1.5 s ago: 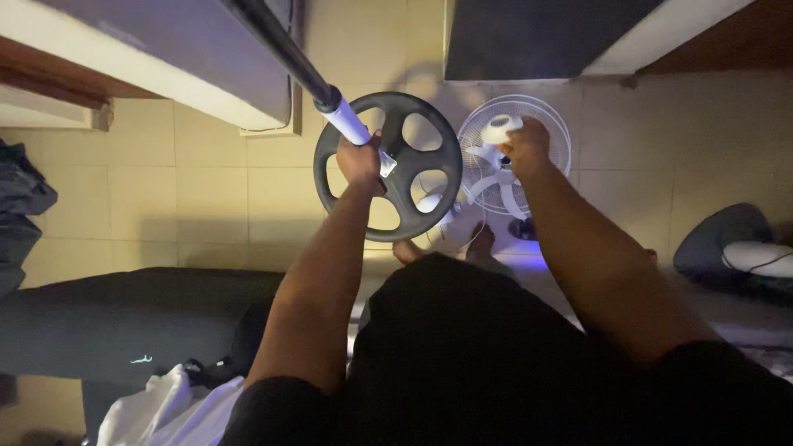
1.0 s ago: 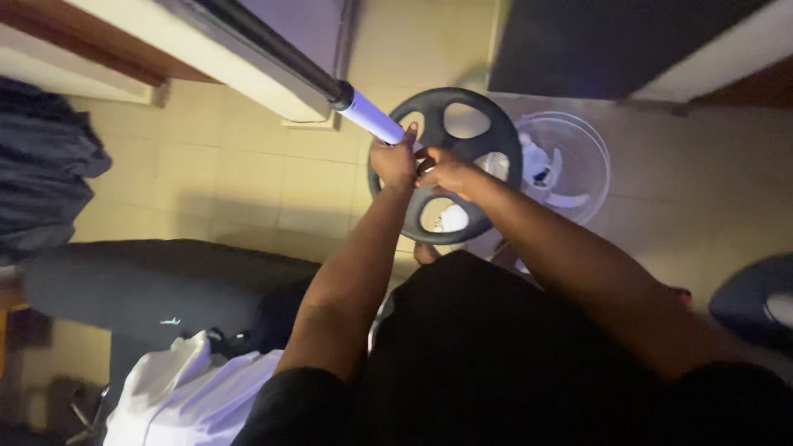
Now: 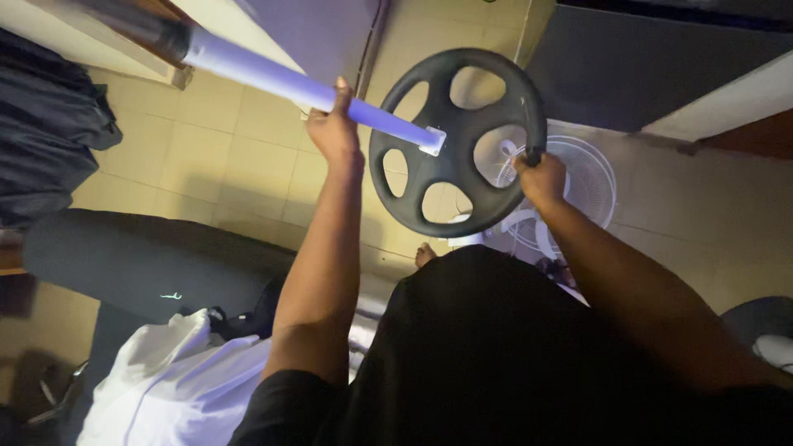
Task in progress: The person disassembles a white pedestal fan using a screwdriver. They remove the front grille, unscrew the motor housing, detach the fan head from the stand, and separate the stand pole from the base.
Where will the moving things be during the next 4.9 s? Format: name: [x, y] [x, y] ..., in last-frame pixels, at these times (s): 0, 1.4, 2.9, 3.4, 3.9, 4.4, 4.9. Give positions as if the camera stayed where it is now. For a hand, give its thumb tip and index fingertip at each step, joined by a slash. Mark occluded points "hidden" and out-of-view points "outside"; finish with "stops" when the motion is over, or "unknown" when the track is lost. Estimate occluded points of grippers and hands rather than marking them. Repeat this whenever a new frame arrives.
fan stand (white pole with round black base): [431, 141] [407, 114] [441, 112] [420, 90] [419, 102] [419, 102] [422, 95]
screwdriver with black and red handle: [532, 156] [518, 86] [498, 125] [522, 160] [460, 138] [467, 125] [463, 129]
left hand: [342, 81]/[346, 92] [398, 68]/[389, 76] [420, 121]/[428, 129] [400, 115]/[410, 122] [404, 130]/[417, 125] [406, 132]/[423, 128] [410, 125]/[423, 118]
right hand: [514, 162]/[522, 162] [495, 104]/[494, 89] [479, 109]/[478, 71] [524, 183]/[516, 154] [462, 151]/[473, 124] [467, 134]/[484, 118] [466, 138]/[481, 117]

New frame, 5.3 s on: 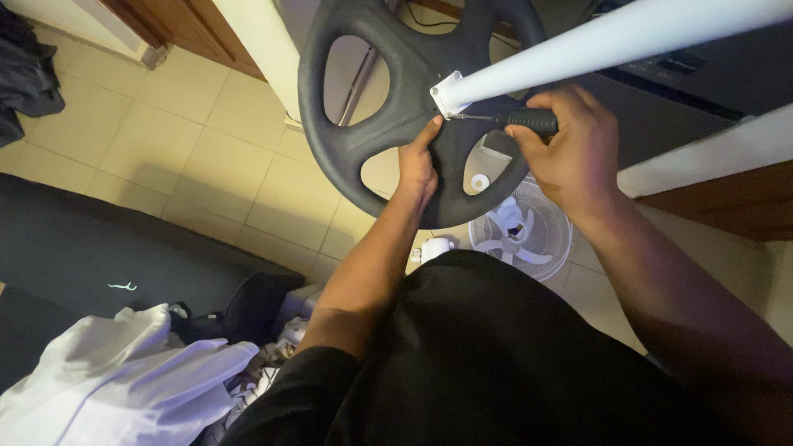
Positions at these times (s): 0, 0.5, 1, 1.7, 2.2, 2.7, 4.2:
fan stand (white pole with round black base): [450, 95] [452, 94] [455, 92] [454, 92] [444, 110] [445, 128] [450, 127]
screwdriver with black and red handle: [509, 119] [511, 121] [521, 125] [515, 139] [501, 154] [496, 151] [490, 131]
left hand: [437, 120]/[446, 119] [439, 120]/[447, 116] [446, 123]/[443, 114] [443, 122]/[434, 106] [437, 136]/[427, 121] [438, 150]/[430, 137] [440, 148]/[447, 147]
right hand: [511, 127]/[531, 108] [509, 129]/[534, 110] [530, 128]/[549, 122] [524, 163]/[537, 141] [513, 167]/[526, 158] [497, 157]/[517, 157] [500, 130]/[510, 109]

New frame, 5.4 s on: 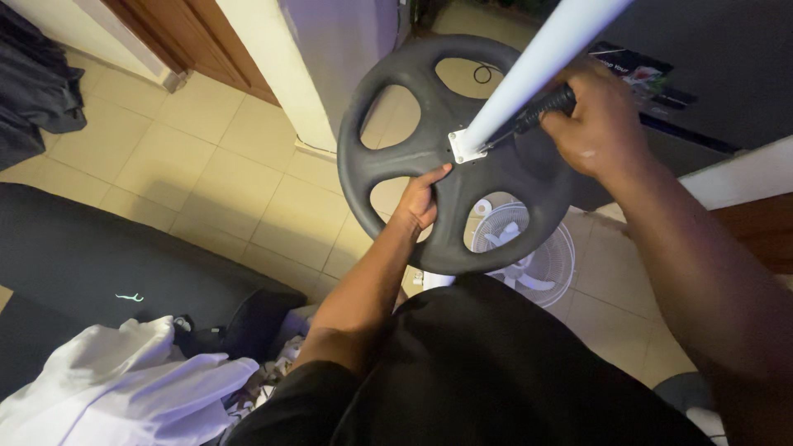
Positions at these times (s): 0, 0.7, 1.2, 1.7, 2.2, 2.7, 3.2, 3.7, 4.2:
screwdriver with black and red handle: [525, 120] [523, 121] [522, 123] [523, 119] [522, 122] [523, 122] [520, 123] [514, 132] [512, 133]
right hand: [545, 113]/[548, 84] [539, 114]/[543, 80] [541, 117]/[552, 90] [539, 102]/[564, 78] [531, 108]/[550, 85] [532, 112]/[556, 86] [533, 121]/[546, 100] [525, 132]/[552, 114] [528, 127]/[553, 122]

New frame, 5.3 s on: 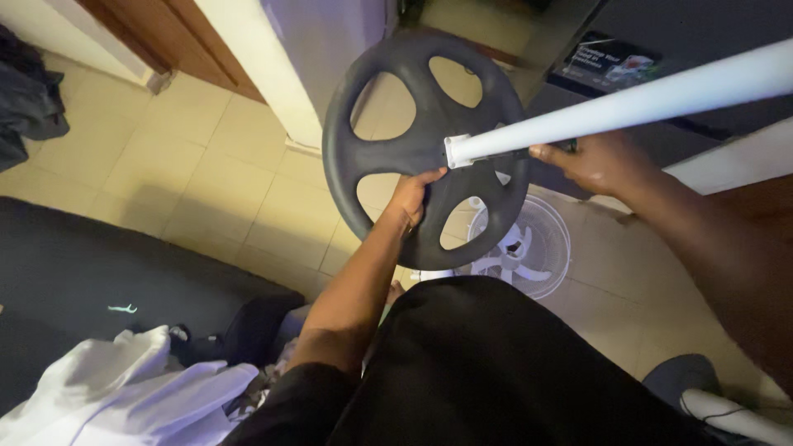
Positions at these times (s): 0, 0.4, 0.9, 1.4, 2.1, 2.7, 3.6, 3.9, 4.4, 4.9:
screwdriver with black and red handle: [533, 151] [529, 152] [528, 156] [524, 144] [528, 130] [518, 127] [517, 133] stops
right hand: [540, 157]/[553, 149] [533, 157]/[540, 132] [542, 152]/[563, 132] [553, 138]/[568, 126] [531, 131]/[535, 111] [529, 131]/[539, 108] [519, 125]/[532, 88] [520, 130]/[523, 83] [531, 131]/[537, 94] [527, 126]/[551, 92]

